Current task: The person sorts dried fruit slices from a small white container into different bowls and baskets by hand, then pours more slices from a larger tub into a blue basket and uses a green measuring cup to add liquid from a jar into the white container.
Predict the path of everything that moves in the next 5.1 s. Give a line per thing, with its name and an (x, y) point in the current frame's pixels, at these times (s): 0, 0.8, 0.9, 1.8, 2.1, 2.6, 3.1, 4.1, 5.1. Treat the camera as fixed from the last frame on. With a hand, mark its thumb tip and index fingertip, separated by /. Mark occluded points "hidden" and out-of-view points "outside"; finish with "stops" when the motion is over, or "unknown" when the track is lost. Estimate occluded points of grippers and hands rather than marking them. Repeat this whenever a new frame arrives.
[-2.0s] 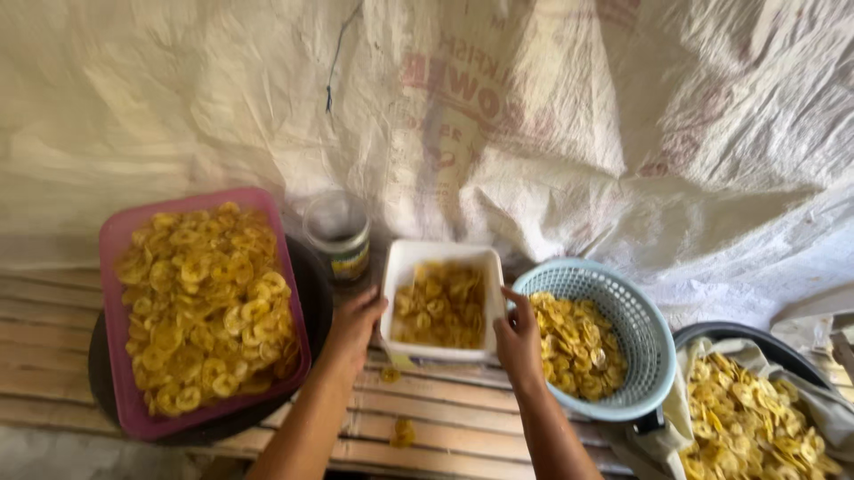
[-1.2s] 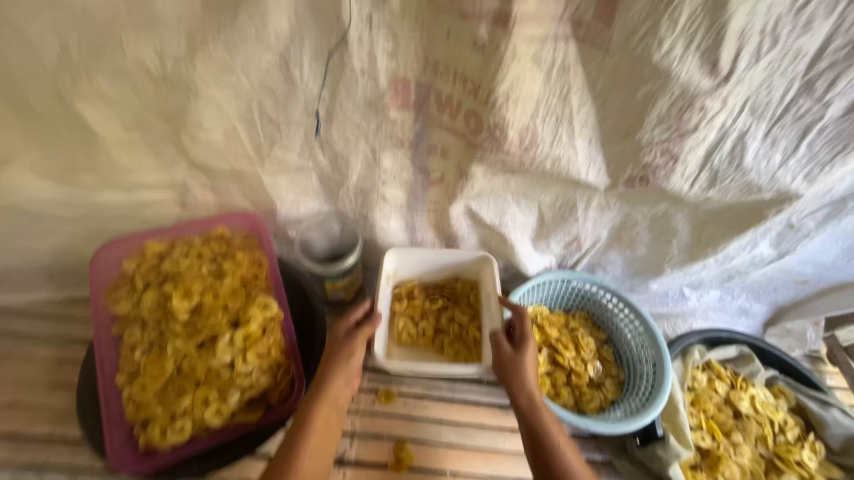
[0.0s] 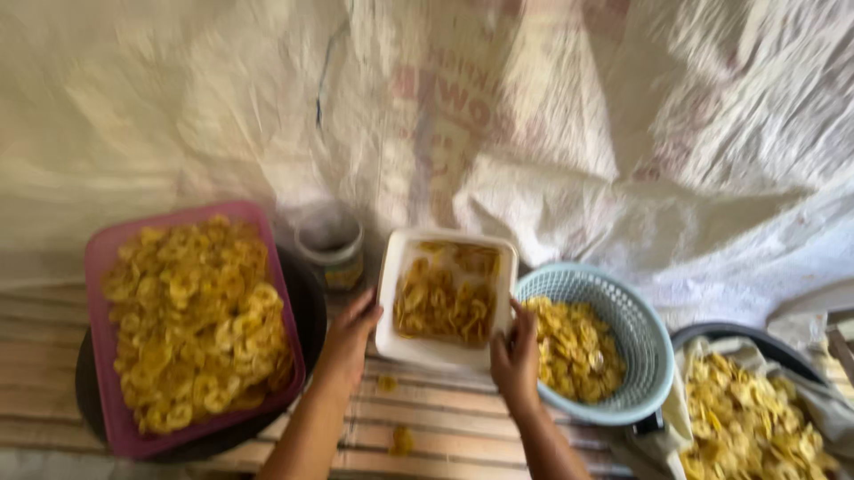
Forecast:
square white plastic container: (446, 299) (445, 301) (442, 316) (443, 305) (436, 301) (440, 301) (442, 300) (447, 311) (446, 309)

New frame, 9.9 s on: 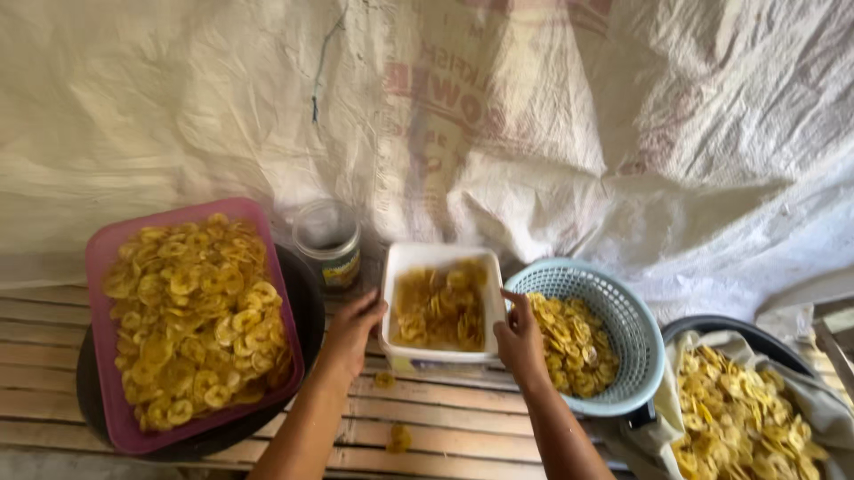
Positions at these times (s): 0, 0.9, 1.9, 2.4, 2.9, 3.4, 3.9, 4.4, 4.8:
square white plastic container: (442, 305) (447, 303) (442, 319) (441, 316) (434, 310) (440, 299) (445, 292) (447, 288) (446, 309)
left hand: (383, 317)/(383, 302) (383, 304)/(384, 286) (380, 321)/(379, 306) (383, 316)/(383, 299) (380, 315)/(379, 299) (381, 314)/(381, 300) (383, 304)/(381, 287) (382, 299)/(377, 282) (387, 315)/(384, 298)

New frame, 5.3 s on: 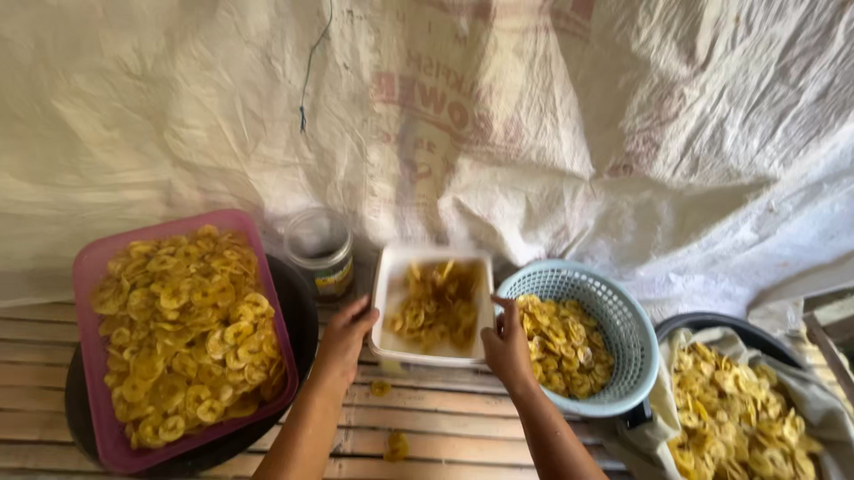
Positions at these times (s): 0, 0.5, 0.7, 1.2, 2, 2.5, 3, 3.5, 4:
square white plastic container: (432, 308) (438, 304) (443, 304) (442, 305) (444, 302) (442, 308) (440, 322) stops
right hand: (489, 332)/(492, 299) (495, 334)/(502, 299) (501, 335)/(511, 302) (499, 331)/(508, 297) (501, 330)/(510, 291) (500, 333)/(506, 295) (498, 340)/(501, 309) (501, 337)/(504, 305) (492, 338)/(495, 310)

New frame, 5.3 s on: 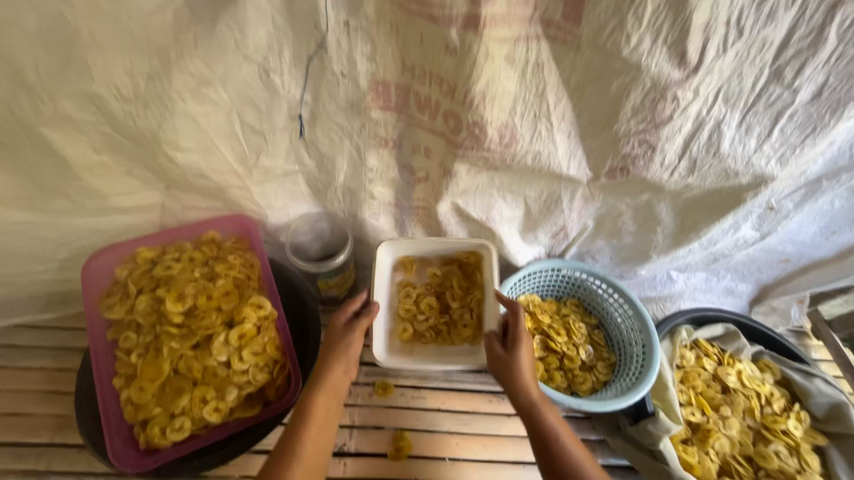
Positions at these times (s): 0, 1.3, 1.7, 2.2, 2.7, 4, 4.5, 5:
square white plastic container: (435, 304) (439, 304) (436, 329) (439, 327) (438, 319) (437, 323) (439, 315) (440, 305)

